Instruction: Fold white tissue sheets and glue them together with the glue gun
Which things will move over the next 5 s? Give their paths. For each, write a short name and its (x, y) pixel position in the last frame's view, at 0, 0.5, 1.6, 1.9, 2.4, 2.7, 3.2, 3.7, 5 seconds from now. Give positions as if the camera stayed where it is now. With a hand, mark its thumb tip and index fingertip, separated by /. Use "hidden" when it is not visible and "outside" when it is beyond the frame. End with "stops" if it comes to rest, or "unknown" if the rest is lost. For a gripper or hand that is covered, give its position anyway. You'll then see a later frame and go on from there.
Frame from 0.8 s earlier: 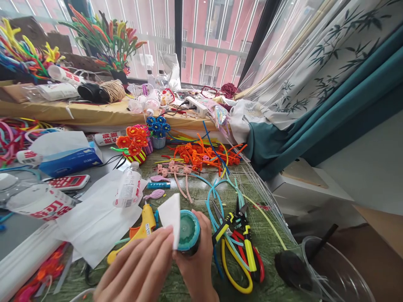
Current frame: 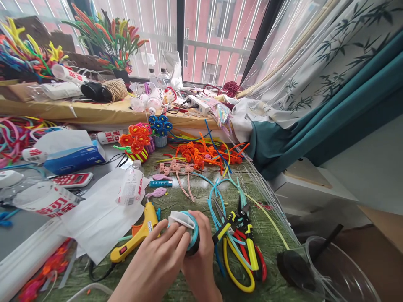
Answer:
teal-rimmed small pot: (189, 234) (182, 234) (181, 238) (181, 236) (181, 236) (189, 227) (189, 222) stops
small folded white tissue: (181, 221) (182, 230) (180, 233) (180, 231) (179, 230) (187, 224) stops
white tissue sheet: (96, 232) (96, 232) (96, 232) (96, 232) (96, 232) (96, 232) (58, 221) (64, 218) (121, 291)
left hand: (178, 241)/(190, 245) (159, 244)/(182, 232) (150, 268)/(174, 262) (156, 265)/(180, 261) (157, 267)/(185, 243) (110, 243)/(121, 234) (97, 220)/(101, 217) (100, 214)/(103, 217) (158, 256)/(160, 245)
right hand: (179, 236)/(191, 214) (177, 241)/(187, 215) (182, 245)/(184, 219) (182, 246)/(186, 218) (181, 246)/(185, 217) (181, 235)/(198, 209) (180, 258)/(178, 244) (170, 254)/(158, 244) (163, 249)/(162, 245)

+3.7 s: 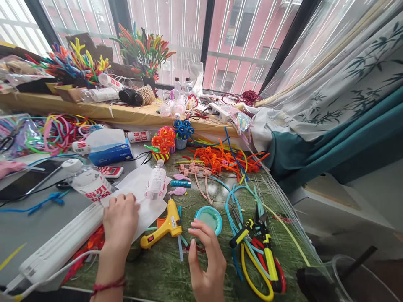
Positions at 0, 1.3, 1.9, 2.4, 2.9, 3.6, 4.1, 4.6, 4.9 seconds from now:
white tissue sheet: (123, 198) (210, 246) (226, 269) (229, 253) (217, 244) (224, 246) (229, 243) (256, 228) (254, 226)
left hand: (134, 201)/(133, 205) (195, 241)/(189, 235) (192, 242)/(190, 255) (192, 236)/(191, 251) (200, 242)/(196, 249) (200, 253)/(207, 249) (206, 250)/(211, 249) (203, 213)/(205, 224) (205, 216)/(209, 224)
right hand: (197, 245)/(188, 234) (196, 238)/(191, 236) (216, 246)/(208, 259) (205, 250)/(197, 243) (203, 243)/(200, 252) (205, 251)/(207, 261) (213, 243)/(215, 253) (254, 229)/(249, 228) (250, 227)/(245, 226)

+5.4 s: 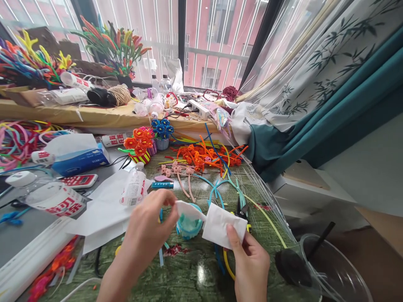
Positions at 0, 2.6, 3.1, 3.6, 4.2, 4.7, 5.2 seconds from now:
small folded white tissue: (189, 211) hidden hidden hidden hidden hidden outside
white tissue sheet: (224, 226) hidden (124, 233) (181, 252) (168, 259) (133, 290) (133, 290)
yellow glue gun: (146, 227) (146, 227) (146, 227) (148, 226) (148, 232) (109, 238) (50, 248)
right hand: (228, 227)/(225, 225) (151, 237)/(165, 250) (197, 235)/(202, 251) (216, 240)/(210, 254) (219, 236)/(221, 238) (185, 249)/(180, 247) (130, 243)/(121, 233)

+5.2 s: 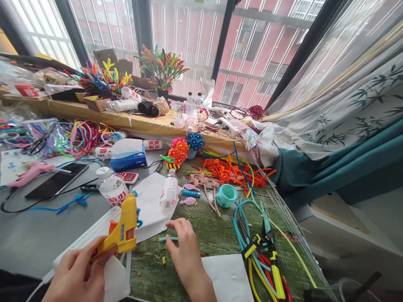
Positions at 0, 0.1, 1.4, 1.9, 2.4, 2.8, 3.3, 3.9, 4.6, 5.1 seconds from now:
small folded white tissue: (115, 279) (118, 277) hidden hidden (142, 242) (154, 229) (147, 236) (142, 250) (142, 254) (140, 256)
loose white tissue sheets: (150, 208) (149, 208) (154, 196) (165, 193) (244, 213) (235, 248) (232, 255) stops
yellow glue gun: (124, 228) (119, 226) hidden hidden (153, 203) (159, 195) (154, 196) (149, 211) (149, 216) (146, 218)
right hand: (169, 239)/(163, 228) (156, 238)/(154, 221) (151, 209)/(155, 203) (173, 180)/(171, 183) (262, 200)/(256, 197) (227, 243)/(224, 244) (187, 197)/(182, 198) (167, 203)/(163, 206) (164, 212)/(162, 216) (185, 213)/(179, 218)

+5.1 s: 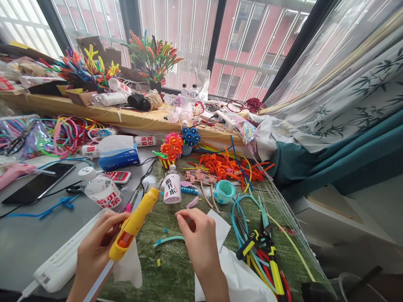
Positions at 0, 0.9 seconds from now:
small folded white tissue: (129, 265) (123, 260)
yellow glue gun: (134, 224) (123, 217)
left hand: (132, 229)/(130, 221) (124, 226)/(120, 215)
right hand: (179, 215)/(173, 220) (176, 232)/(173, 238)

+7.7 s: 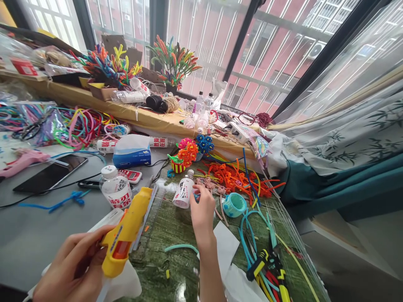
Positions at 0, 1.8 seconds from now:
small folded white tissue: (126, 283) (140, 292)
yellow glue gun: (127, 232) (146, 234)
small plastic bottle with white label: (184, 190) (191, 173)
left hand: (109, 246)/(115, 231) (120, 249)/(130, 233)
right hand: (194, 193)/(191, 186) (208, 220)/(201, 204)

